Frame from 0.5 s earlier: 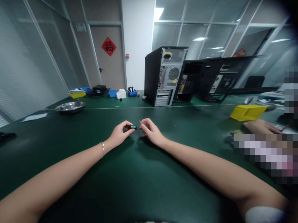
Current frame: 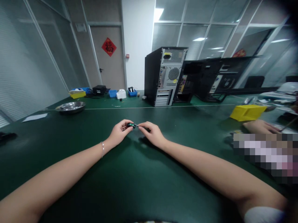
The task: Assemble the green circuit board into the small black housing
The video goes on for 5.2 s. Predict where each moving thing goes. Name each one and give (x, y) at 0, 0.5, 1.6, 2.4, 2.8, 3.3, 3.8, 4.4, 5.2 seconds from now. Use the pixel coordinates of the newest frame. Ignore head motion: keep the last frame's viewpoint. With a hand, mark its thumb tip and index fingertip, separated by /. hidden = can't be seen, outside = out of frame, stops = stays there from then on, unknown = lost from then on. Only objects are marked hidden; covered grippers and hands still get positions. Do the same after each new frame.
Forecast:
small black housing: (131, 126) (131, 128) (132, 128) (132, 127) (134, 129) (132, 129) (133, 129) (134, 130) (134, 131)
right hand: (140, 128)/(137, 127) (140, 129)/(137, 129) (139, 129)/(137, 130) (139, 129)/(138, 131) (139, 128)/(137, 131) (139, 129)/(137, 131) (139, 130)/(137, 132) (139, 131)/(138, 133) (139, 133)/(137, 134)

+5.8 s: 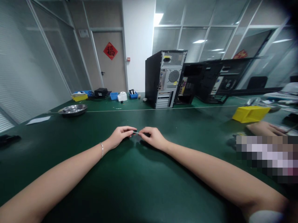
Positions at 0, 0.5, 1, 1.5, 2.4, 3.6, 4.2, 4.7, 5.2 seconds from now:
small black housing: (134, 133) (134, 134) (134, 134) (134, 133) (134, 131) (133, 131) (130, 126) (133, 128) (133, 130)
left hand: (134, 132)/(137, 130) (134, 133)/(137, 132) (134, 134)/(137, 132) (134, 133)/(137, 131) (134, 129)/(135, 129) (134, 132)/(135, 129) (133, 129)/(131, 127) (132, 130)/(135, 126) (132, 131)/(135, 127)

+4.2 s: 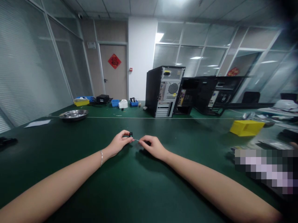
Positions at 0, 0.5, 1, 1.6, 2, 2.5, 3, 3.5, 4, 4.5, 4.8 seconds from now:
small black housing: (130, 134) (133, 137) (134, 138) (133, 138) (133, 140) (133, 141) (134, 142) (134, 143) (134, 141) (131, 139) (130, 134)
left hand: (133, 137)/(131, 135) (132, 138)/(135, 134) (133, 139)/(136, 135) (132, 140)/(135, 136) (133, 140)/(136, 137) (134, 139)/(136, 137) (134, 140)/(136, 139) (134, 141)/(136, 140) (134, 140)/(136, 138) (133, 136)/(131, 134) (133, 136)/(133, 135)

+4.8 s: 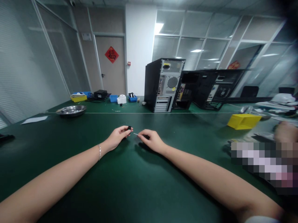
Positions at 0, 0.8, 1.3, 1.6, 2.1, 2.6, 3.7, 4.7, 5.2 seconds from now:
small black housing: (129, 129) (129, 135) (130, 135) (130, 135) (130, 136) (131, 139) (131, 138) (131, 140) (131, 137)
green circuit board: (131, 133) (132, 135) (132, 135) (133, 135) (133, 135) hidden (137, 138) (142, 147) (142, 144)
small screwdriver with green and black handle: (141, 136) (141, 135) (141, 135) (141, 135) (142, 134) (142, 134) (142, 136) (145, 142) (145, 140)
left hand: (132, 131)/(132, 129) (135, 137)/(137, 133) (135, 137)/(137, 134) (136, 137)/(138, 134) (134, 136)/(136, 133) (134, 137)/(138, 135) (135, 140)/(134, 137) (133, 145)/(139, 136) (134, 142)/(136, 134)
right hand: (139, 136)/(137, 138) (139, 136)/(137, 138) (138, 136)/(137, 138) (138, 136)/(137, 138) (140, 134)/(138, 136) (140, 135)/(138, 136) (141, 141)/(139, 139) (146, 149)/(138, 147) (142, 147)/(139, 144)

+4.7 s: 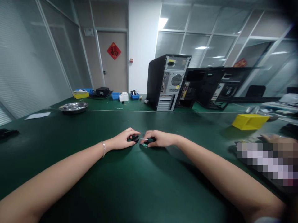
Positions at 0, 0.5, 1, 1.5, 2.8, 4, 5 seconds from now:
small black housing: (134, 138) (133, 135) (137, 134) (137, 134) (134, 131) stops
green circuit board: (145, 145) (144, 142) (140, 136) (139, 135) (135, 131) stops
small screwdriver with green and black handle: (148, 140) (147, 138) (145, 136) stops
left hand: (135, 143)/(142, 134) (136, 140)/(138, 132) (141, 142)/(140, 133) (140, 141)/(139, 132) (134, 129)/(137, 128) (136, 133)/(138, 129) (135, 133)/(137, 129)
right hand: (149, 147)/(141, 145) (144, 145)/(142, 142) (141, 138)/(140, 133) (140, 138)/(139, 134) (142, 134)/(138, 129) stops

